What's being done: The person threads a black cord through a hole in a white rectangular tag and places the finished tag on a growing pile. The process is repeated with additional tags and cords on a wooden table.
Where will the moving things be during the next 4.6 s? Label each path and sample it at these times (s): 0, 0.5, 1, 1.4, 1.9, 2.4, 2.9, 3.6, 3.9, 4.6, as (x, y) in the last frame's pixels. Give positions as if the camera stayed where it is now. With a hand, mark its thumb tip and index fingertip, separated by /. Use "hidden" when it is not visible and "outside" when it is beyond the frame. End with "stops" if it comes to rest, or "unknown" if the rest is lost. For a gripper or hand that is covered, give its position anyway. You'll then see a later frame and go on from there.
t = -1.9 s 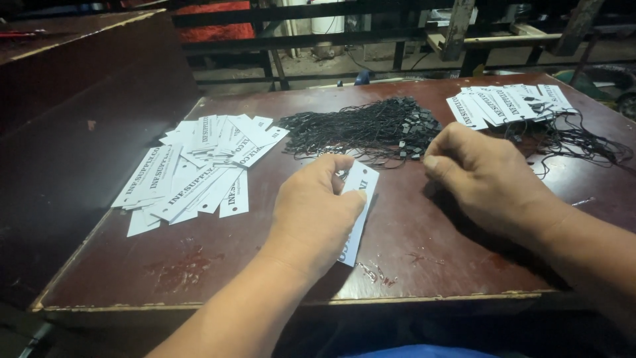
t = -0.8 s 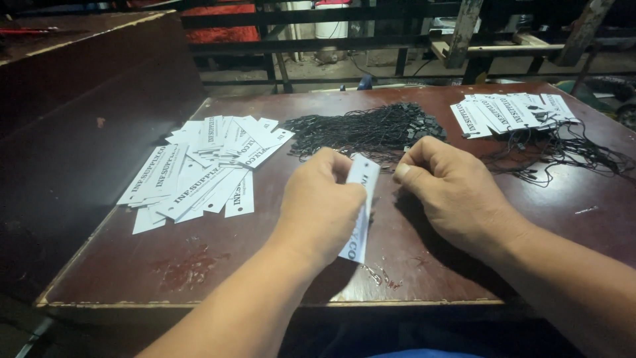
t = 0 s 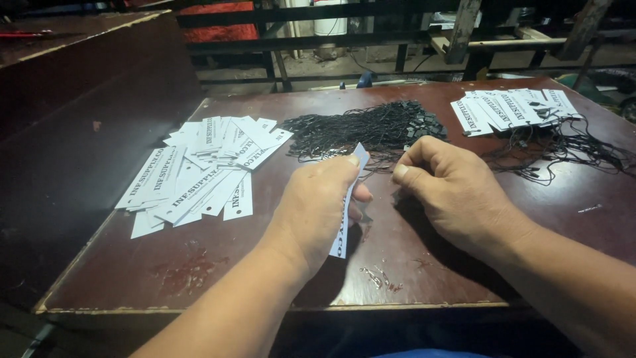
white rectangular printed tag: (347, 202) (363, 196) (371, 192) (367, 188) (375, 191) (384, 191) (379, 198) (373, 210) stops
left hand: (357, 156)/(366, 199) (385, 167)/(386, 157) (409, 192)/(394, 172) (391, 183)/(374, 165) (388, 175)/(400, 168) (395, 178)/(403, 171) (386, 181)/(398, 177) (381, 177)/(398, 183) stops
right hand: (397, 170)/(398, 182) (395, 168)/(396, 180) (396, 169)/(395, 182) (398, 174)/(395, 185) (393, 169)/(394, 181) (400, 169)/(398, 183) (391, 181)/(395, 194) stops

